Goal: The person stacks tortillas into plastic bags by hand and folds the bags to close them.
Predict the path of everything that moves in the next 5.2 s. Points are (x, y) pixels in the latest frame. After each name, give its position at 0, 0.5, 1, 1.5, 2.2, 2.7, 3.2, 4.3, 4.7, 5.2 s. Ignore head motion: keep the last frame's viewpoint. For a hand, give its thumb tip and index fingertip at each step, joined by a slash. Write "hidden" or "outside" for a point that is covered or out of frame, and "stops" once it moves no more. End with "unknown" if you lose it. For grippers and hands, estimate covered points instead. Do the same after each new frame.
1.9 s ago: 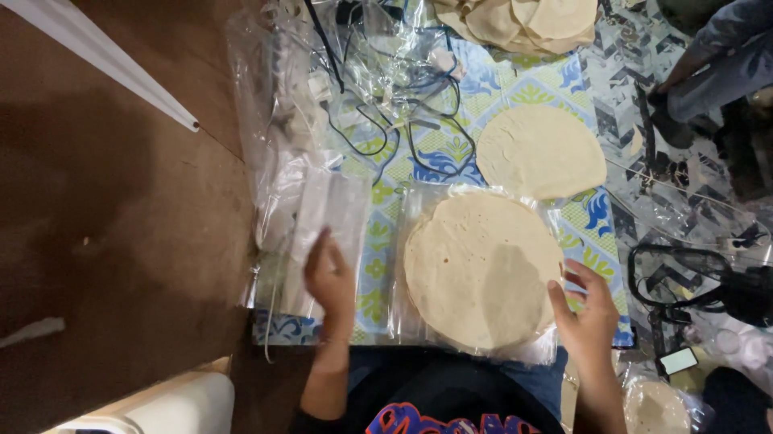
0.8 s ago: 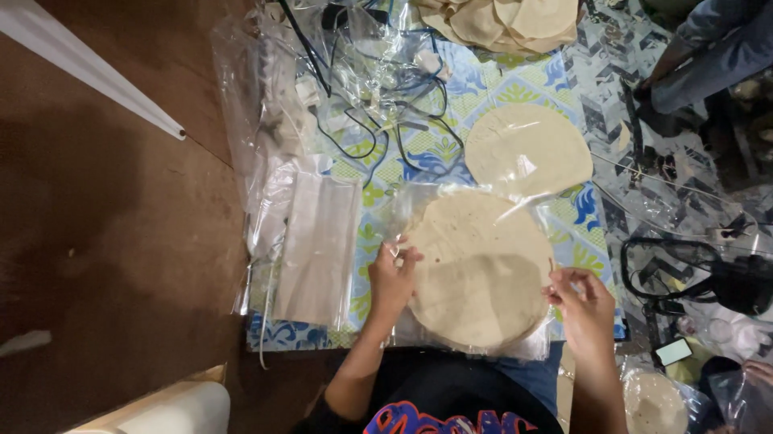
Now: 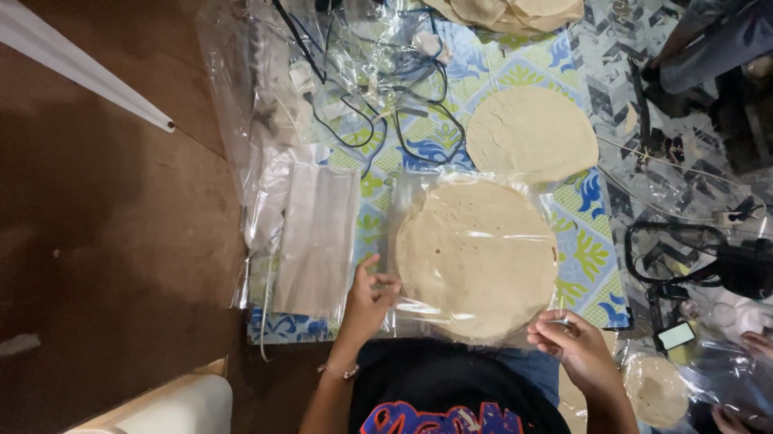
round flat tortilla: (531, 135) (531, 135) (531, 135) (531, 135) (529, 135) (636, 296) (472, 256) stops
clear plastic sheet: hidden hidden hidden hidden hidden hidden hidden (320, 225) (458, 248) (437, 251)
left hand: (399, 290)/(378, 258) (402, 324)/(385, 281) (403, 319)/(388, 291) (476, 277)/(462, 242) (366, 308)/(348, 291) (490, 314)/(467, 241) (422, 260)/(398, 233) (342, 245)/(350, 250) (425, 270)/(437, 247) (426, 277)/(410, 244)
right hand: (544, 323)/(541, 319) (543, 338)/(539, 336) (548, 329)/(545, 329) (488, 247)/(508, 219) (560, 170)/(559, 160) (644, 228)/(634, 235) (522, 248)/(535, 226) (520, 257)/(523, 246) (495, 279)/(484, 260) (488, 282)/(475, 274)

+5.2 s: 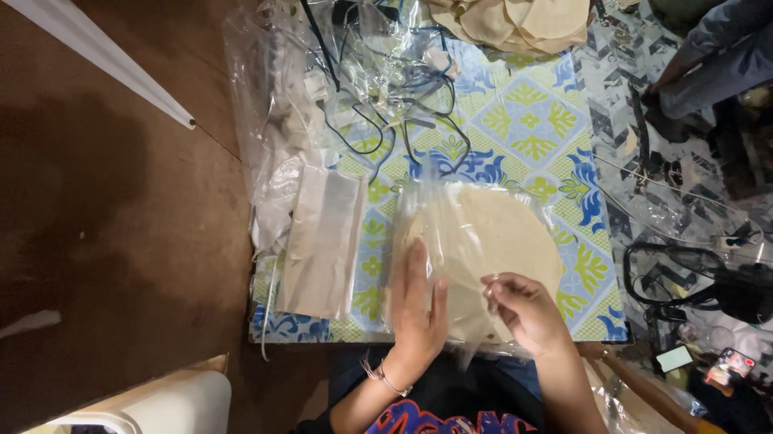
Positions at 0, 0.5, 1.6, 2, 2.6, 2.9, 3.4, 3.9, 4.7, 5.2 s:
clear plastic sheet: (444, 259) (463, 258) (508, 257) (471, 262) (475, 269) (465, 255) stops
bunch of loose tortillas: (516, 22) (516, 22) (516, 22) (516, 22) (516, 22) (516, 22) (516, 22) (516, 22) outside outside
left hand: (438, 280)/(423, 248) (461, 294)/(460, 286) (447, 286)/(441, 274) (410, 278)/(396, 270) (413, 318)/(390, 282) (433, 281)/(418, 252) (384, 230)/(376, 216) (391, 149)/(389, 137) (398, 124)/(397, 112) (391, 124)/(393, 111)
right hand: (496, 290)/(483, 282) (498, 295)/(506, 292) (622, 285)/(612, 296) (541, 251)/(547, 259) (547, 318)/(568, 293) (546, 278)/(575, 256) (568, 204)/(562, 201) (579, 59)/(581, 61) outside outside/(565, 3)

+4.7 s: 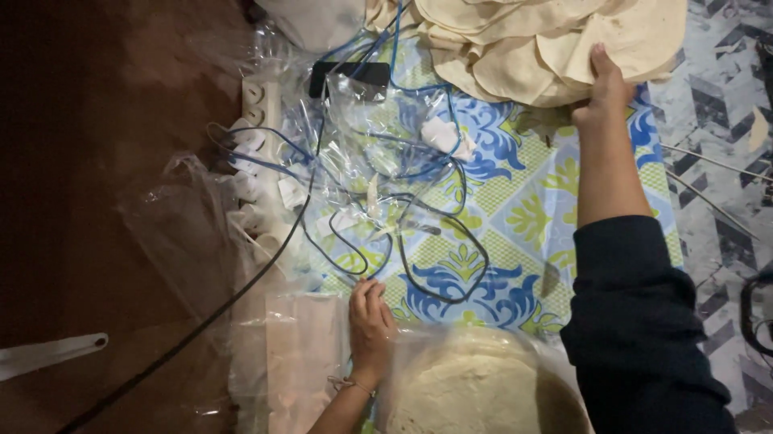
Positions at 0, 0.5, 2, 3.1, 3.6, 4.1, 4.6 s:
bunch of loose tortillas: (558, 48) (552, 43) (563, 161) (554, 271) (541, 265) stops
folded tortilla: hidden hidden (646, 185) (635, 290) (614, 272) (627, 271) (690, 251)
left hand: (382, 299)/(380, 283) (376, 294)/(376, 279) (380, 314)/(381, 299) (365, 312)/(371, 304) (382, 410)/(388, 399) (397, 423)/(403, 416) (383, 428)/(389, 420)
right hand: (601, 43)/(616, 46) (592, 67)/(601, 63) (599, 226)/(627, 208) (641, 350)/(677, 353) (646, 296)/(650, 291) (598, 285)/(623, 276) (727, 239)/(724, 243)

